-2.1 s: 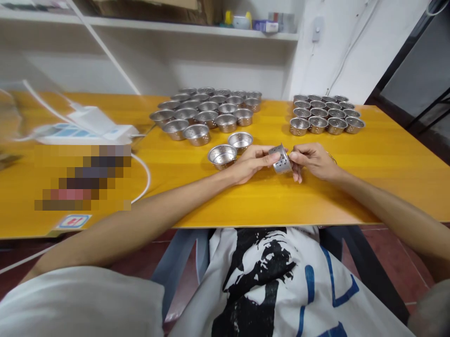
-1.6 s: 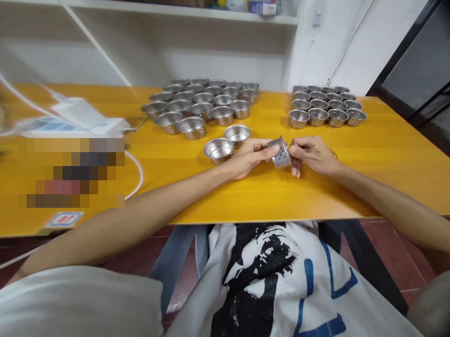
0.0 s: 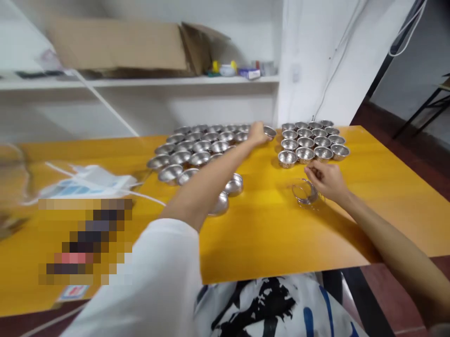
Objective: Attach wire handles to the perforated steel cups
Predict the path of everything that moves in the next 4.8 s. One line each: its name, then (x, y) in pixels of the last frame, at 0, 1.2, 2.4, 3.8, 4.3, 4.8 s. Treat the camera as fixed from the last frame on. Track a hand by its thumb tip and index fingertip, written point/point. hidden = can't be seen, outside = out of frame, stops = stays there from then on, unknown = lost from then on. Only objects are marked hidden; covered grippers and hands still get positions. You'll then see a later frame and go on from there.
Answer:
perforated steel cup: (219, 203) (218, 201) (271, 195) (266, 191) (267, 192) (269, 194)
curved wire handle: hidden hidden hidden (309, 161) (280, 186) (280, 183)
right hand: (305, 170)/(311, 177) (304, 186)/(300, 184) (308, 188)/(303, 187) (309, 165)/(310, 164) (279, 186)/(278, 191) (285, 185)/(283, 190)

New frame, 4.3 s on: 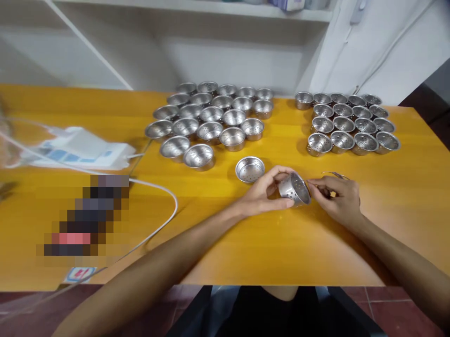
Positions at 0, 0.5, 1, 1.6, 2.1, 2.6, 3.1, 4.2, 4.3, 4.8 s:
perforated steel cup: (295, 189) (297, 191) (297, 190) (300, 191) (301, 187) (300, 185) (303, 186) (291, 185) (292, 186) (292, 190)
curved wire handle: (309, 182) (310, 177) (309, 176) (310, 177) (310, 177) (309, 175) (311, 174) (302, 190) stops
left hand: (294, 206)/(296, 176) (297, 207)/(297, 182) (301, 207)/(300, 182) (301, 206)/(303, 181) (300, 203)/(299, 177) (301, 203)/(296, 175) (303, 206)/(298, 178) (297, 188)/(298, 176) (298, 187)/(297, 180) (298, 179)/(298, 186)
right hand: (309, 183)/(305, 187) (316, 182)/(313, 187) (314, 180)/(312, 184) (316, 178)/(303, 178) (311, 181)/(310, 176) (309, 174)/(301, 176) (304, 172)/(304, 175) (304, 202)/(298, 181) (303, 200)/(301, 188) (304, 195)/(305, 197)

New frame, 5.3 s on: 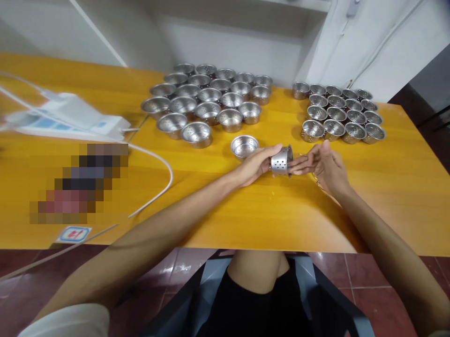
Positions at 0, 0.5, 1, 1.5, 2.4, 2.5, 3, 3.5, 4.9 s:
perforated steel cup: (281, 160) (280, 160) (284, 164) (286, 165) (287, 167) (287, 170) (288, 171) (299, 164) (296, 169)
curved wire handle: (296, 156) (291, 158) (296, 167) (297, 167) (298, 168) (297, 169) (298, 174) hidden (305, 183)
left hand: (286, 143)/(286, 158) (283, 138)/(287, 157) (287, 142)/(287, 164) (289, 146)/(292, 167) (290, 146)/(292, 170) (290, 147)/(293, 169) (292, 147)/(291, 162) (301, 178)/(301, 152) (291, 184)/(303, 158)
right hand: (323, 143)/(309, 164) (316, 154)/(303, 163) (300, 166)/(296, 172) (297, 168)/(295, 177) (298, 169)/(293, 176) (297, 169)/(293, 176) (296, 164)/(297, 179) (302, 157)/(302, 172) (300, 162)/(300, 171)

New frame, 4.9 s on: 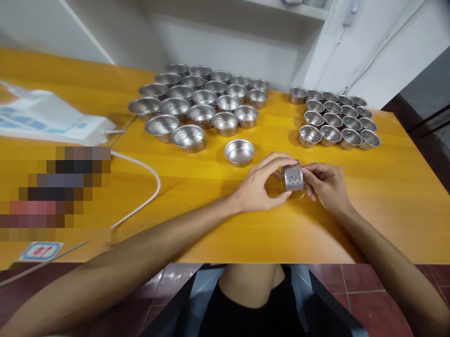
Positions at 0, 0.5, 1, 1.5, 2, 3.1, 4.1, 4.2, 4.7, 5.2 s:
perforated steel cup: (293, 177) (294, 177) (291, 174) (286, 173) stops
curved wire handle: (303, 192) (303, 187) (301, 186) (300, 179) (296, 180) (297, 182) (299, 173) (300, 172) (299, 169) (295, 174)
left hand: (289, 193)/(301, 166) (289, 193)/(300, 167) (292, 193)/(297, 161) (292, 194)/(293, 164) (288, 189)/(294, 162) (284, 171)/(291, 177) (280, 162)/(291, 177) (279, 160)/(290, 178) (278, 158)/(290, 179) (278, 155)/(290, 177)
right hand: (298, 170)/(298, 179) (299, 170)/(299, 179) (299, 171)/(299, 170) (294, 192)/(294, 170) (297, 177)/(289, 164) (300, 170)/(292, 168) (305, 165)/(299, 158) (306, 165)/(299, 159) (305, 166)/(296, 162) (304, 171)/(291, 160)

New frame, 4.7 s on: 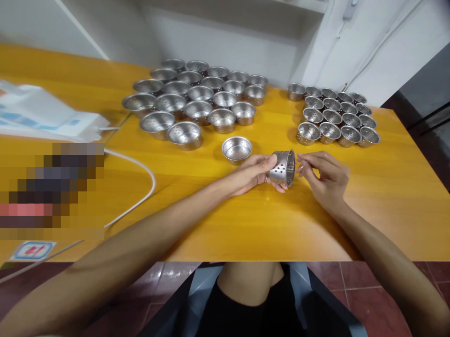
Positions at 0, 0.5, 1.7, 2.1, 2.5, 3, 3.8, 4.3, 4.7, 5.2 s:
perforated steel cup: (282, 168) (282, 169) (281, 169) (281, 168) (281, 167) (281, 168) (284, 181) (278, 171) (282, 173) (289, 105)
curved wire handle: (297, 166) (293, 171) (291, 171) (291, 170) (290, 170) (290, 172) (293, 169) (291, 169) (294, 165) hidden
left hand: (276, 155)/(288, 176) (276, 152)/(288, 174) (281, 159)/(286, 173) (280, 157)/(285, 174) (278, 155)/(287, 171) (280, 157)/(287, 172) (286, 163)/(287, 187) (279, 150)/(287, 173) (283, 156)/(291, 171) (284, 160)/(284, 157)
right hand: (304, 163)/(294, 159) (302, 169)/(289, 157) (293, 172)/(292, 188) (291, 171)/(293, 190) (289, 174)/(296, 190) (291, 174)/(294, 187) (286, 173)/(301, 173) (285, 177)/(297, 169) (287, 173)/(300, 171) (295, 104)/(296, 100)

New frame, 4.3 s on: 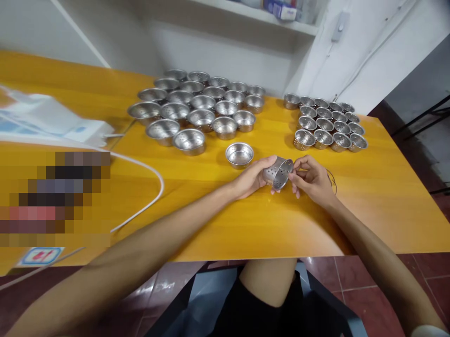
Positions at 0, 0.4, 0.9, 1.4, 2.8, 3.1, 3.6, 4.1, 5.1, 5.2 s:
perforated steel cup: (278, 174) (283, 175) (286, 113) hidden (291, 111) stops
perforated steel cup: (240, 155) (240, 155) (240, 155) (240, 155) (269, 165) (273, 168) (274, 169) (281, 178) (278, 182) (279, 183)
left hand: (280, 155)/(287, 175) (283, 160)/(290, 174) (283, 164)/(283, 162) (288, 178)/(284, 166) (271, 176)/(279, 169) (279, 184)/(278, 155) (275, 181)/(276, 156) (277, 194)/(285, 157) (278, 200)/(285, 167) (279, 201)/(284, 168)
right hand: (285, 179)/(296, 171) (287, 175)/(298, 174) (291, 112)/(292, 109) unknown

